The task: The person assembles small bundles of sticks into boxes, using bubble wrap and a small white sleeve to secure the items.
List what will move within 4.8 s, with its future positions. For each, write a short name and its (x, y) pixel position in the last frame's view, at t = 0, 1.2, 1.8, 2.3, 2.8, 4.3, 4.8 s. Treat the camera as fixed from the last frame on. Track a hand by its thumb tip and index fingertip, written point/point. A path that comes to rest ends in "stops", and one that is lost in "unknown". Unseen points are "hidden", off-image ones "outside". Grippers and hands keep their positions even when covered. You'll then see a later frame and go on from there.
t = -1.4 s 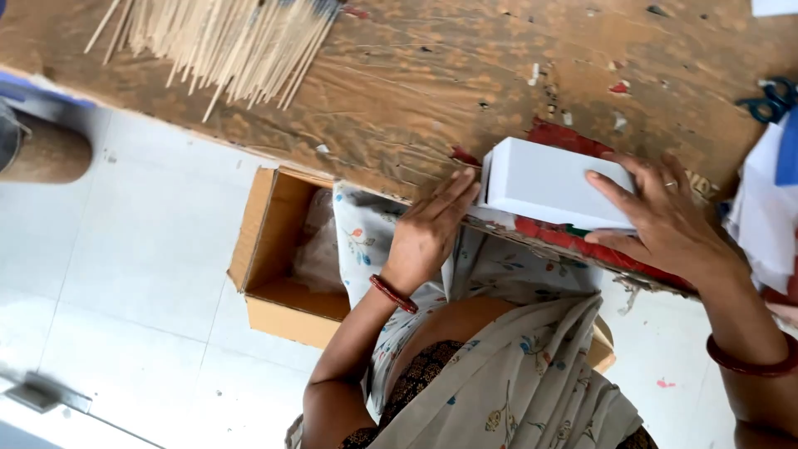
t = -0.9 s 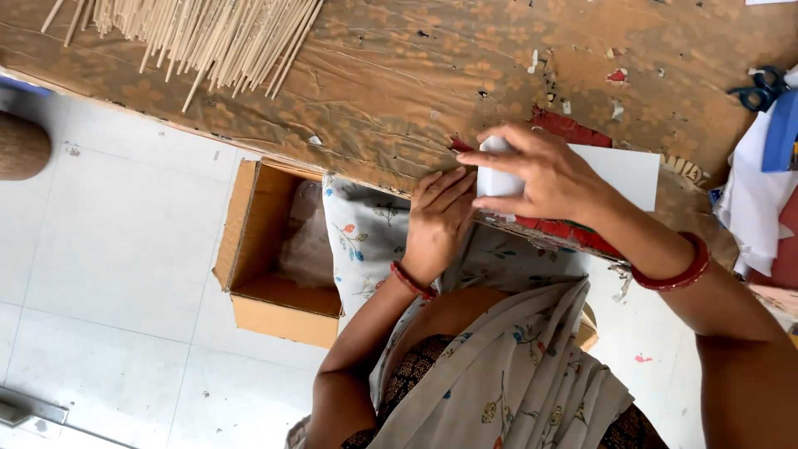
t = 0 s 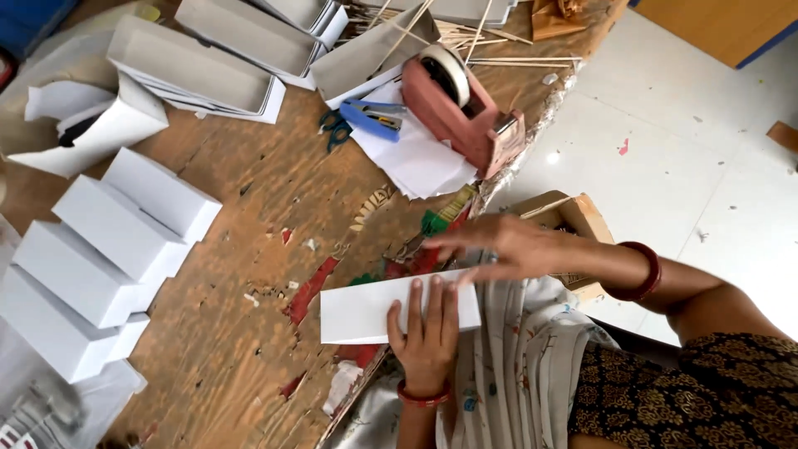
closed white cardboard box: (397, 308) (447, 275) (388, 263) (397, 269) (412, 250) (384, 229) (376, 300)
left hand: (450, 306)/(447, 284) (498, 334)/(473, 309) (392, 321)/(375, 281) (393, 307)/(376, 288) (403, 296)/(390, 297) (382, 293)/(340, 273) (412, 318)/(372, 296)
right hand: (463, 288)/(428, 239) (538, 291)/(533, 288) (414, 256)/(417, 223) (438, 245)/(409, 224) (493, 150)/(492, 141) (395, 266)/(401, 253) (420, 299)/(401, 285)

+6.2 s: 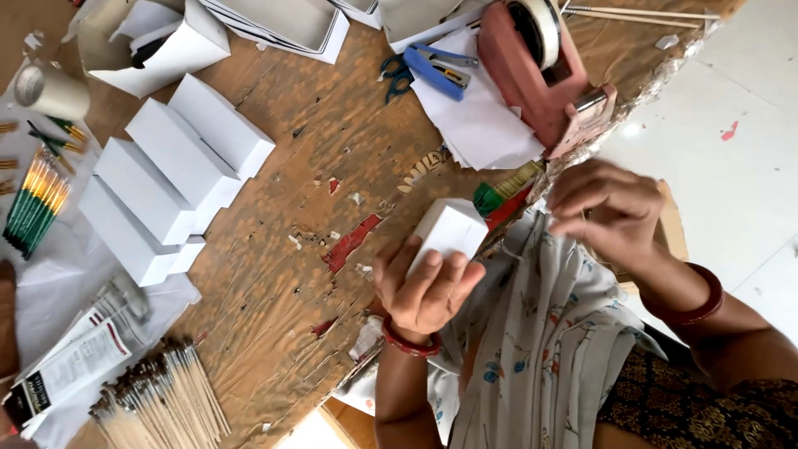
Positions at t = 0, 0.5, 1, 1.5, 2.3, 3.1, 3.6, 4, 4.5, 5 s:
closed white cardboard box: (445, 239) (449, 230) (414, 244) (458, 209) (458, 202) (442, 198) (440, 195) (441, 201) (414, 209) (298, 106)
left hand: (481, 269)/(459, 256) (471, 312)/(463, 264) (402, 281)/(350, 259) (445, 249)/(433, 251) (442, 248)/(433, 244) (445, 243)/(434, 236) (443, 245)/(432, 239) (437, 256)/(445, 237) (412, 256)/(375, 232) (359, 244)/(339, 224)
right hand: (554, 227)/(561, 220) (483, 251)/(481, 258) (460, 239)/(420, 205) (591, 135)/(595, 130) (610, 112)/(618, 112) (604, 89)/(616, 95) (554, 177)/(557, 178) (466, 214)/(458, 225) (456, 228)/(445, 214) (350, 143)/(324, 77)

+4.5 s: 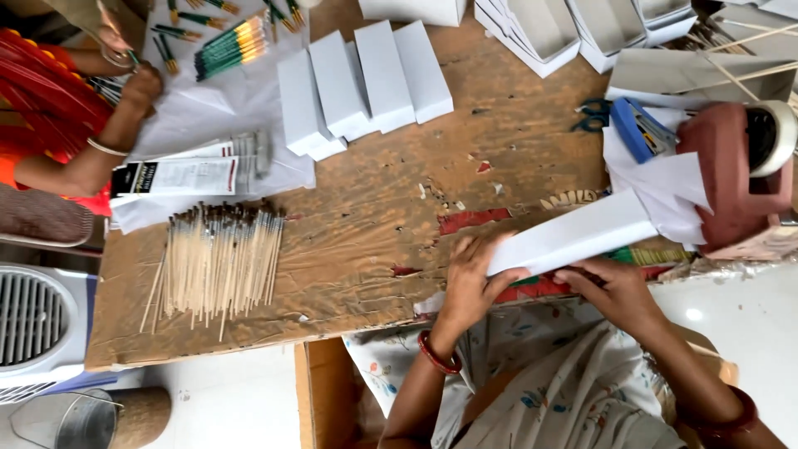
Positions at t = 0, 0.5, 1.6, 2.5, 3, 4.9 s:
closed white cardboard box: (571, 234) (546, 89) (492, 38) (520, 19) stops
open white cardboard tray: (539, 27) (539, 27) (539, 27) (503, 131) (481, 193) hidden
left hand: (529, 272)/(510, 232) (476, 235)/(474, 208) (472, 240)/(470, 222) (466, 219)/(464, 201) (415, 249)/(385, 228) (420, 342)/(422, 335)
right hand: (565, 279)/(559, 263) (523, 155)/(543, 93) (493, 81)/(471, 67) unknown

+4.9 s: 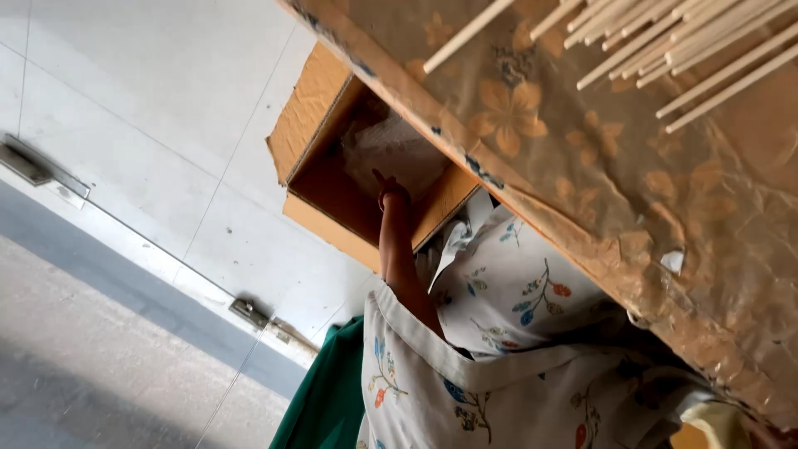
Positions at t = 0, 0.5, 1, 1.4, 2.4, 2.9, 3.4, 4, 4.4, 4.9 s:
bubble wrap sheet: (393, 150) (379, 177) (463, 127) (709, 448) outside outside outside outside outside outside
left hand: (410, 183)/(414, 174) (418, 184)/(414, 171) (464, 146)/(449, 142) outside outside outside outside outside outside outside

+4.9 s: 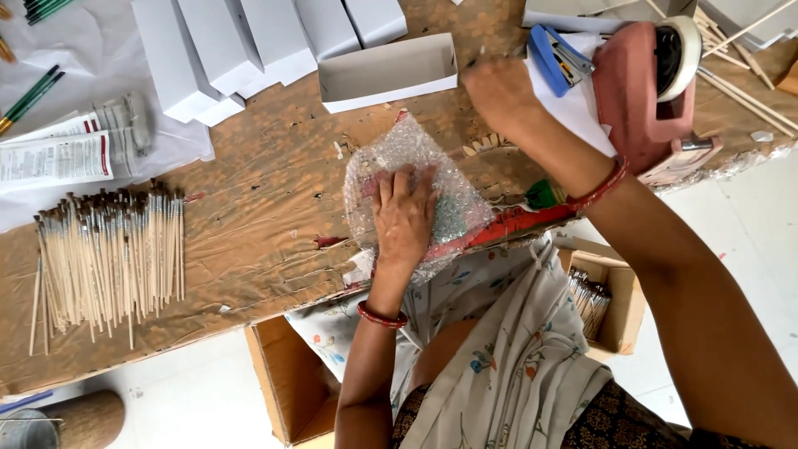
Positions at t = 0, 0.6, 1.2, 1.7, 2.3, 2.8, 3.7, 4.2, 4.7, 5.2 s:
bubble wrap sheet: (414, 197) (416, 204) (414, 197) (411, 195) (407, 197) (413, 193) (420, 196) (426, 202) (421, 212) (424, 219)
teal-handled scissors: (501, 107) (488, 153) (475, 161) (475, 165) (502, 166) (519, 155) (521, 169) (534, 269) (516, 247) (514, 254)
left hand: (435, 192)/(430, 165) (440, 195)/(433, 168) (437, 191)/(430, 164) (436, 192)/(427, 164) (428, 194)/(421, 165) (432, 187)/(423, 160) (441, 193)/(432, 165) (464, 216)/(450, 183) (461, 229)/(451, 201) (490, 265)/(476, 233)
right hand: (482, 88)/(480, 87) (483, 177)/(486, 157) (498, 180)/(491, 154) (500, 181)/(491, 156) (517, 189)/(520, 158) (505, 178)/(505, 166) (512, 193)/(507, 184) (553, 283)/(524, 305) (537, 259)/(504, 280) (525, 270)/(511, 282)

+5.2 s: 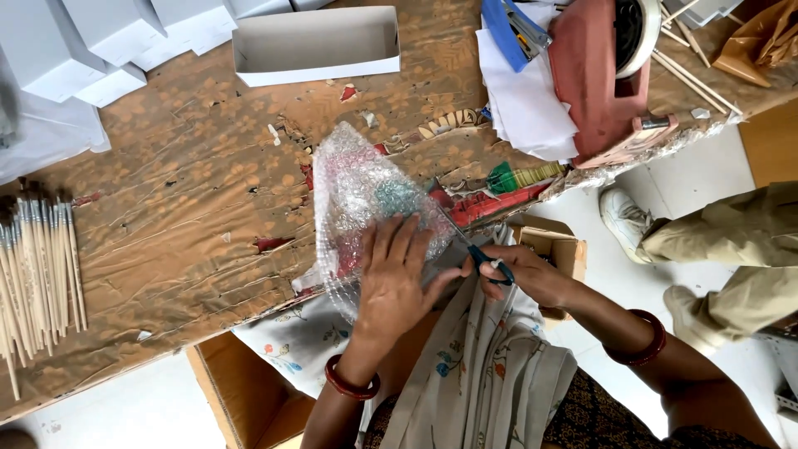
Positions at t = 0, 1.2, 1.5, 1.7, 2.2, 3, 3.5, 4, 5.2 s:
bubble wrap sheet: (374, 215) (382, 206) (394, 206) (395, 209) (397, 215) (407, 215) (409, 214) (420, 223) (387, 220)
teal-handled scissors: (474, 251) (480, 250) (480, 251) (478, 248) (476, 262) (475, 253) (480, 253) (477, 225) (437, 105)
left hand: (448, 263)/(432, 228) (422, 260)/(433, 239) (425, 261)/(435, 243) (424, 269)/(439, 249) (424, 261)/(430, 230) (434, 269)/(449, 260) (425, 268)/(440, 252) (437, 285)/(449, 272) (425, 247)/(399, 205)
right hand: (483, 266)/(467, 277) (490, 268)/(470, 270) (492, 269)/(471, 268) (489, 268)/(474, 258) (491, 281)/(464, 283) (488, 266)/(469, 269) (494, 274)/(470, 275) (493, 231)/(469, 238) (458, 118)/(455, 103)

